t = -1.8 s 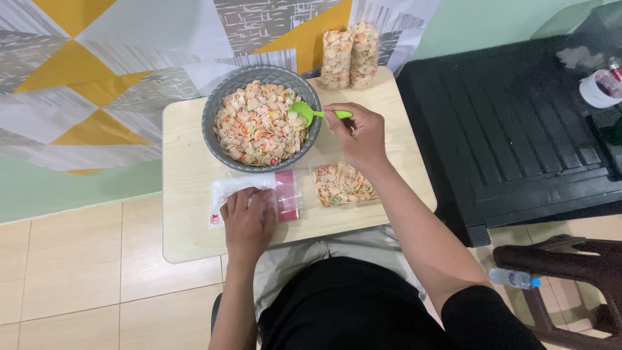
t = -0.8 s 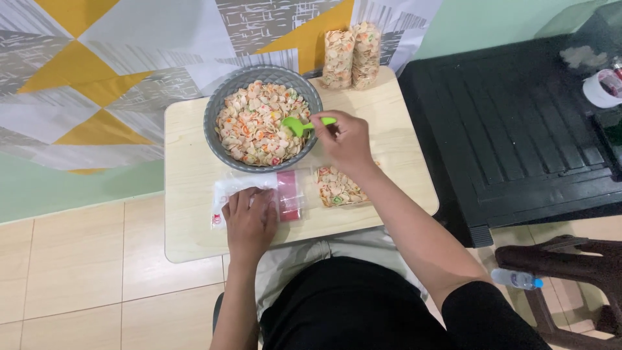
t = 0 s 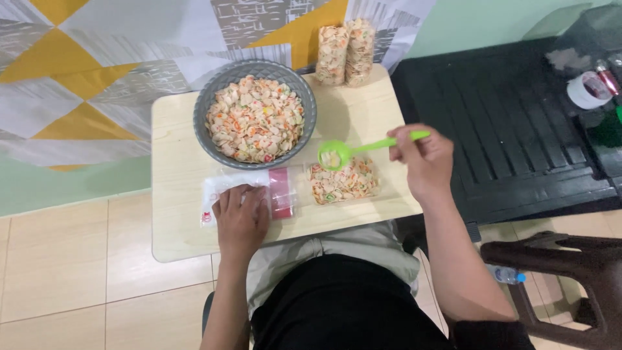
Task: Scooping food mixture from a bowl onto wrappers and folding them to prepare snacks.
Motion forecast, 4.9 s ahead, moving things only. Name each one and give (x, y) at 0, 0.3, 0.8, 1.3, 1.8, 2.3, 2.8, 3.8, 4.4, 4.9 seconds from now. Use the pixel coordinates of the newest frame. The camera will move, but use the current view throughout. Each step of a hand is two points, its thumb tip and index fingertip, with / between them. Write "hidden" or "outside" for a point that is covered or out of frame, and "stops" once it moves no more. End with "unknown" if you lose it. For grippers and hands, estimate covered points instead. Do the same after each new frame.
green plastic spoon: (367, 148) (370, 158) (371, 159) (273, 137) (281, 112) (301, 113) (360, 156) (286, 138) (287, 114) (318, 115)
right hand: (398, 133)/(389, 136) (388, 168)/(377, 166) (392, 168)/(383, 163) (277, 139)/(271, 133) (283, 106)/(281, 106) (325, 95)/(317, 97) (389, 142)/(380, 145) (300, 143)/(292, 137) (293, 108)/(289, 110) (347, 95)/(338, 95)

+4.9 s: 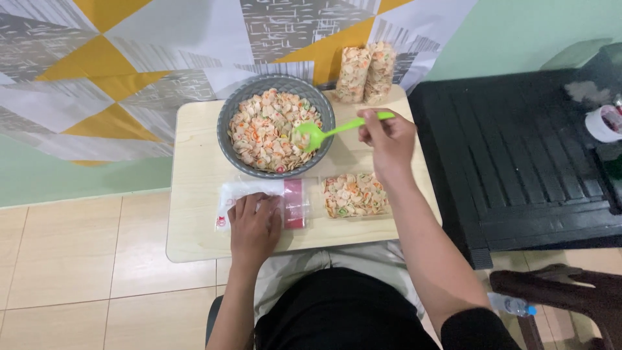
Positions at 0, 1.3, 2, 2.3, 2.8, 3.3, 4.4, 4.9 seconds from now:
green plastic spoon: (338, 129) (323, 119) (311, 108) (313, 113) (328, 113) (335, 120) (363, 143) (312, 131)
right hand: (368, 112)/(360, 111) (331, 122)/(323, 117) (308, 121)/(305, 118) (316, 114)/(314, 114) (345, 99)/(341, 100) (370, 101)/(361, 101) (387, 150)/(380, 145) (319, 130)/(312, 128)

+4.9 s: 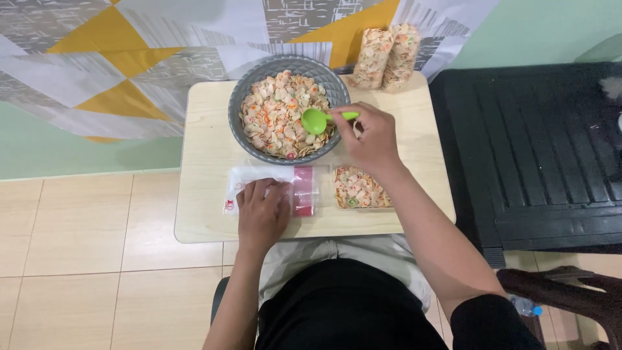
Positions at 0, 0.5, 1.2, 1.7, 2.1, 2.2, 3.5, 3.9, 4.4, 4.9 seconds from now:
green plastic spoon: (327, 118) (313, 119) (336, 114) (353, 114) (388, 161) (388, 162) (314, 138) (329, 112) (342, 112) (396, 153)
right hand: (334, 117)/(327, 115) (321, 110)/(315, 112) (355, 101)/(349, 103) (391, 100)/(383, 99) (417, 162)/(410, 160) (412, 168)/(406, 165) (322, 137)/(316, 132) (332, 110)/(330, 112) (365, 97)/(358, 99) (429, 139)/(419, 141)

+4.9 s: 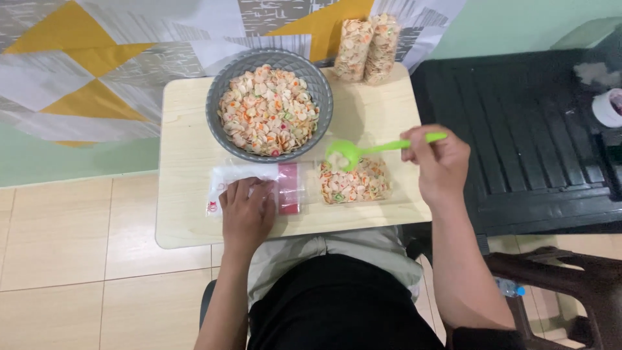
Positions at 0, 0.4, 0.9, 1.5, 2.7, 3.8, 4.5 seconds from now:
green plastic spoon: (379, 148) (384, 154) (360, 182) (357, 187) (319, 105) (370, 166) (317, 127)
right hand: (411, 132)/(402, 135) (409, 154)/(398, 156) (375, 180)/(365, 185) (374, 189)/(363, 193) (339, 91)/(331, 93) (389, 174)/(379, 173) (331, 137)/(325, 128)

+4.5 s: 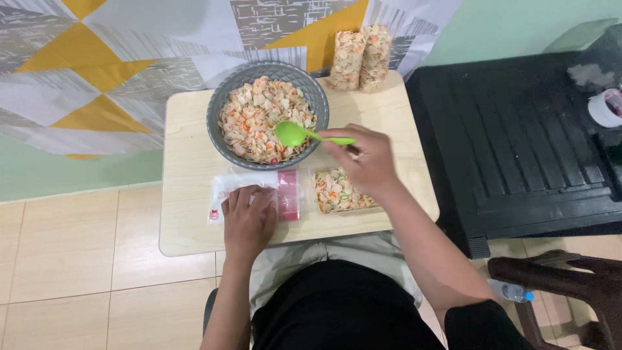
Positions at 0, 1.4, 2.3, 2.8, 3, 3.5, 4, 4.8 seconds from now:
green plastic spoon: (311, 134) (326, 126) (366, 177) (307, 137) (301, 126) (276, 116) (298, 120) (306, 118)
right hand: (325, 143)/(318, 135) (363, 108)/(353, 109) (384, 178)/(373, 180) (320, 144)/(313, 137) (306, 126)/(300, 121) (290, 126)/(284, 127) (306, 112)/(300, 114) (310, 115)/(308, 113)

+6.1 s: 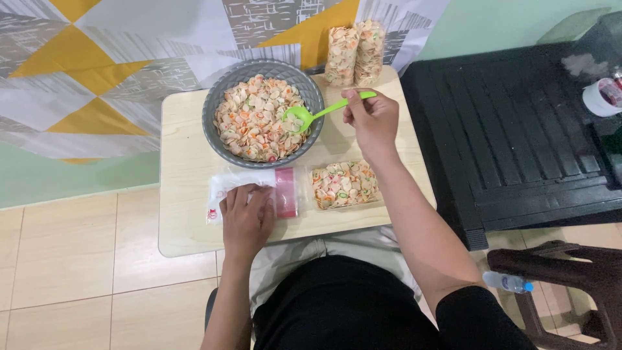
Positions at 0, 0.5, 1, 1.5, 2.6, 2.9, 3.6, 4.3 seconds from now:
green plastic spoon: (325, 111) (373, 158) (380, 172) (373, 174) (318, 124) (298, 112) (317, 109) (360, 165)
right hand: (352, 91)/(343, 94) (393, 158)/(389, 166) (397, 176)/(387, 175) (391, 179)/(381, 179) (336, 126)/(330, 120) (301, 106)/(299, 107) (340, 87)/(333, 91) (377, 171)/(367, 171)

